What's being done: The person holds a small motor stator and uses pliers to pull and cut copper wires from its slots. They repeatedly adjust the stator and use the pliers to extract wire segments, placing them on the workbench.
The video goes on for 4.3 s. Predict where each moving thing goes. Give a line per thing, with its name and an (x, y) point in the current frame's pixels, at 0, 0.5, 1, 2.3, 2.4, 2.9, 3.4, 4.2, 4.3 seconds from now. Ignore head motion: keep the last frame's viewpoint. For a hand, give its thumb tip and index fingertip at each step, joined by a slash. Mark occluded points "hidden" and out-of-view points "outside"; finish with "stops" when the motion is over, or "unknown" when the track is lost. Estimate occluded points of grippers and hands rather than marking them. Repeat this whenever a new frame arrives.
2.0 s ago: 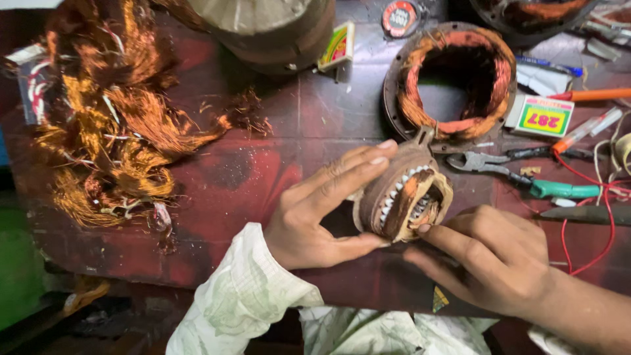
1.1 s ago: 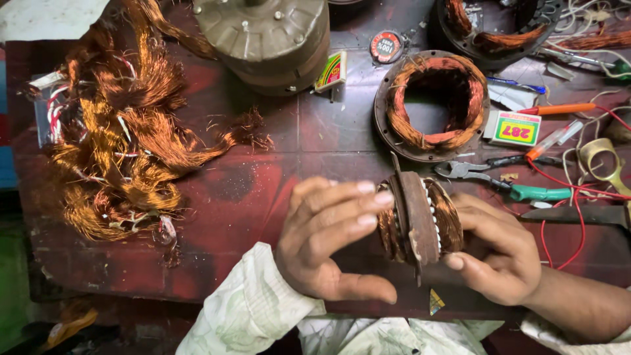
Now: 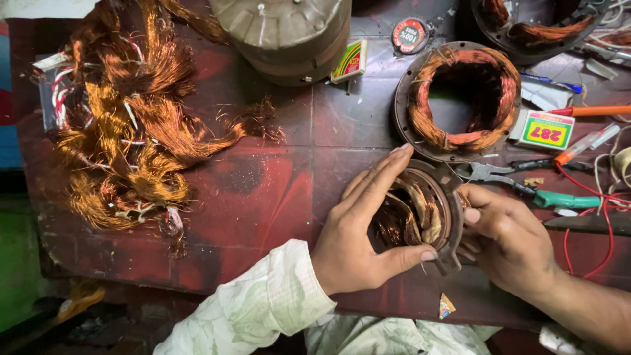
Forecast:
small motor stator with copper windings: (422, 212) (428, 213) (430, 211) (427, 204) (430, 204) (425, 204) (429, 216) (412, 224) (403, 219)
left hand: (431, 258)/(395, 156) (421, 263)/(408, 202) (427, 251)/(393, 222) (422, 251)/(404, 221) (421, 242)/(405, 221) (438, 290)/(414, 204) (425, 274)/(389, 234) (403, 302)/(395, 156) (391, 309)/(388, 155)
right hand: (475, 216)/(451, 220) (476, 210)/(451, 216) (480, 212)/(462, 224) (458, 220)/(475, 217) (458, 214)/(473, 218) (484, 209)/(444, 191) (473, 238)/(447, 205) (442, 285)/(432, 229) (433, 291)/(424, 232)

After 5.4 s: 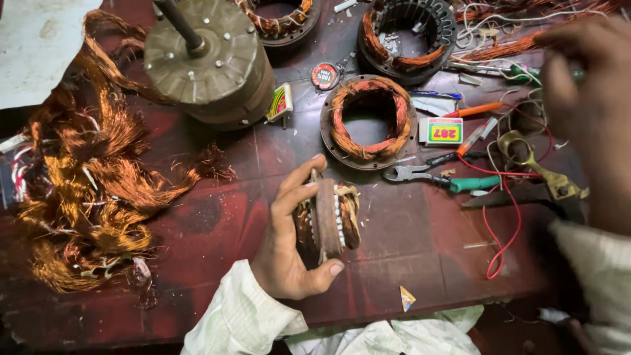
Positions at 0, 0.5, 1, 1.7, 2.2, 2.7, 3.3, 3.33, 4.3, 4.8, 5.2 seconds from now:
small motor stator with copper windings: (327, 219) (319, 211) (309, 212) (317, 219) (317, 218) (315, 214) (314, 212) (313, 212) (309, 232) (308, 241) (308, 242)
key with black head: hidden hidden hidden (392, 248) (374, 254) hidden hidden hidden hidden hidden hidden
left hand: (342, 263)/(310, 190) (315, 243)/(299, 181) (321, 230)/(290, 179) (324, 250)/(312, 193) (325, 248)/(313, 193) (322, 240)/(310, 188) (318, 239)/(305, 189) (318, 239)/(305, 190) (316, 290)/(287, 223) (309, 284)/(286, 236) (312, 283)/(286, 241)
right hand: (568, 71)/(552, 60) (539, 24)/(543, 19) unknown

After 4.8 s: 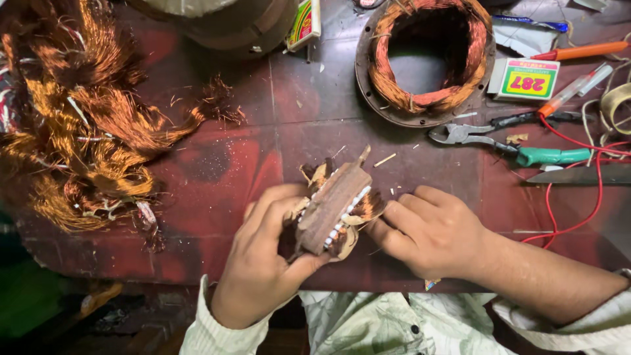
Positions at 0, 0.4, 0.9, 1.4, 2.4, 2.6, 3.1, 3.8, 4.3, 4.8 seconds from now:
small motor stator with copper windings: (333, 208) (333, 209) (342, 205) (308, 189) (327, 191) (329, 192) (327, 192) (320, 192) (325, 197) (315, 198)
cutting pliers with green and black handles: (501, 137) (501, 137) (501, 137) (501, 137) (501, 137) (487, 139) (533, 178) (420, 163) (385, 168) (380, 174)
key with black head: hidden hidden (373, 221) (384, 205) (388, 218) stops
left hand: (329, 255)/(307, 200) (332, 255)/(306, 205) (352, 256)/(307, 193) (335, 226)/(315, 195) (341, 229)/(299, 187) (341, 234)/(293, 183) (345, 238)/(294, 195) (346, 235)/(282, 191) (345, 239)/(298, 205) (338, 236)/(299, 198)
right hand: (388, 244)/(374, 222) (388, 244)/(375, 222) (389, 232)/(385, 213) (388, 208)/(388, 188) (507, 178)/(520, 154) (477, 154)/(498, 118) (504, 185)/(520, 156) (378, 198)/(401, 157) (358, 197)/(361, 171) (359, 199)/(365, 176)

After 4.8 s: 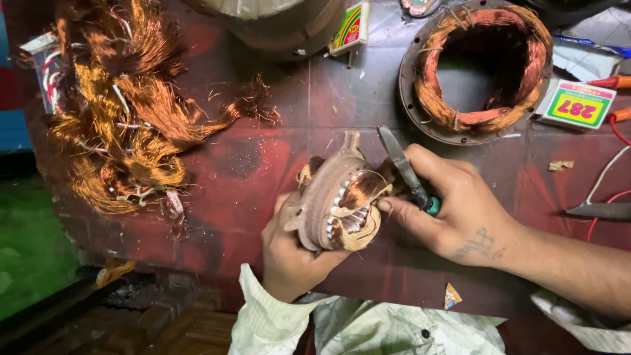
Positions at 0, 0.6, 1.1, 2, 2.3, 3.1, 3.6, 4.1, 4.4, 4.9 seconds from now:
small motor stator with copper windings: (340, 200) (344, 202) (346, 210) (353, 204) (360, 217) (362, 223) (360, 223) (369, 228) (363, 224) (360, 220)
cutting pliers with green and black handles: (414, 183) (422, 184) (423, 202) (517, 191) (494, 265) (455, 230) (451, 232) (470, 234) (465, 239) (465, 227)
left hand: (360, 241)/(323, 199) (364, 246)/(319, 204) (375, 280)/(339, 193) (384, 257)/(341, 204) (401, 265)/(337, 233) (413, 269)/(346, 229) (409, 267)/(345, 227) (416, 268)/(344, 241) (412, 264)/(342, 238) (409, 264)/(343, 219)
right hand: (387, 207)/(396, 183) (389, 205)/(396, 182) (399, 217)/(404, 195) (467, 220)/(485, 160) (508, 298)/(516, 261) (479, 271)/(470, 226) (478, 281)/(471, 239) (503, 271)/(488, 238) (495, 277)/(482, 233) (495, 237)/(490, 219)

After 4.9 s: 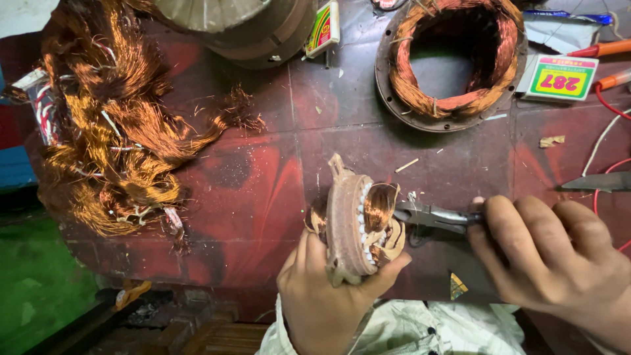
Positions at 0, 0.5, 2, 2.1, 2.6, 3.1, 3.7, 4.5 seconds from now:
small motor stator with copper windings: (353, 223) (352, 221) (353, 222) (353, 224) (355, 216) (351, 217) (339, 209) (357, 218)
cutting pliers with green and black handles: (461, 220) (458, 213) (424, 175) stops
left hand: (406, 263)/(337, 224) (404, 260)/(334, 221) (403, 263)/(336, 215) (406, 263)/(335, 217) (403, 248)/(338, 219) (399, 252)/(331, 219) (382, 250)/(342, 206) (402, 252)/(336, 221)
right hand: (492, 227)/(485, 209) (490, 213)/(475, 194) (423, 225)/(391, 204) (413, 219)/(397, 204) (413, 200)/(407, 182) (401, 200)/(402, 182) (411, 216)/(410, 198) (407, 222)/(402, 202)

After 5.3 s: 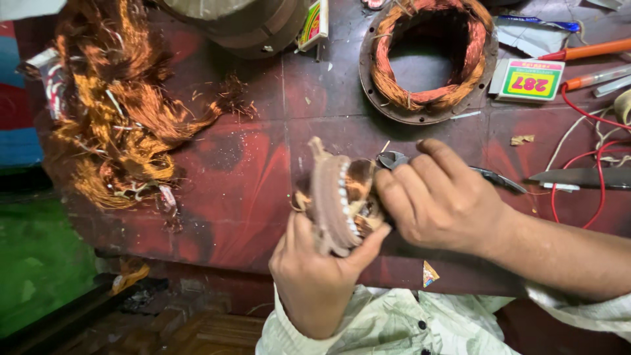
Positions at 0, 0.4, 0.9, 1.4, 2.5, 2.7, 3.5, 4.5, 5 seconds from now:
small motor stator with copper windings: (337, 200) (331, 197) (331, 197) (332, 199) (338, 186) (340, 189) stops
small white slot insulation strip: hidden (405, 168) (401, 154) (398, 150) hidden hidden hidden hidden hidden
left hand: (384, 231)/(325, 218) (376, 227)/(315, 216) (373, 231)/(313, 191) (373, 235)/(313, 186) (370, 233)/(325, 176) (373, 236)/(320, 184) (377, 237)/(325, 190) (364, 243)/(321, 211) (366, 239)/(320, 211)
right hand: (393, 189)/(397, 180) (427, 164)/(428, 156) (426, 157)/(425, 143) (423, 173)/(411, 154) (383, 179)/(389, 163) (385, 181)/(391, 165) (379, 185)/(375, 148) (382, 190)/(374, 159) (382, 188)/(373, 159)

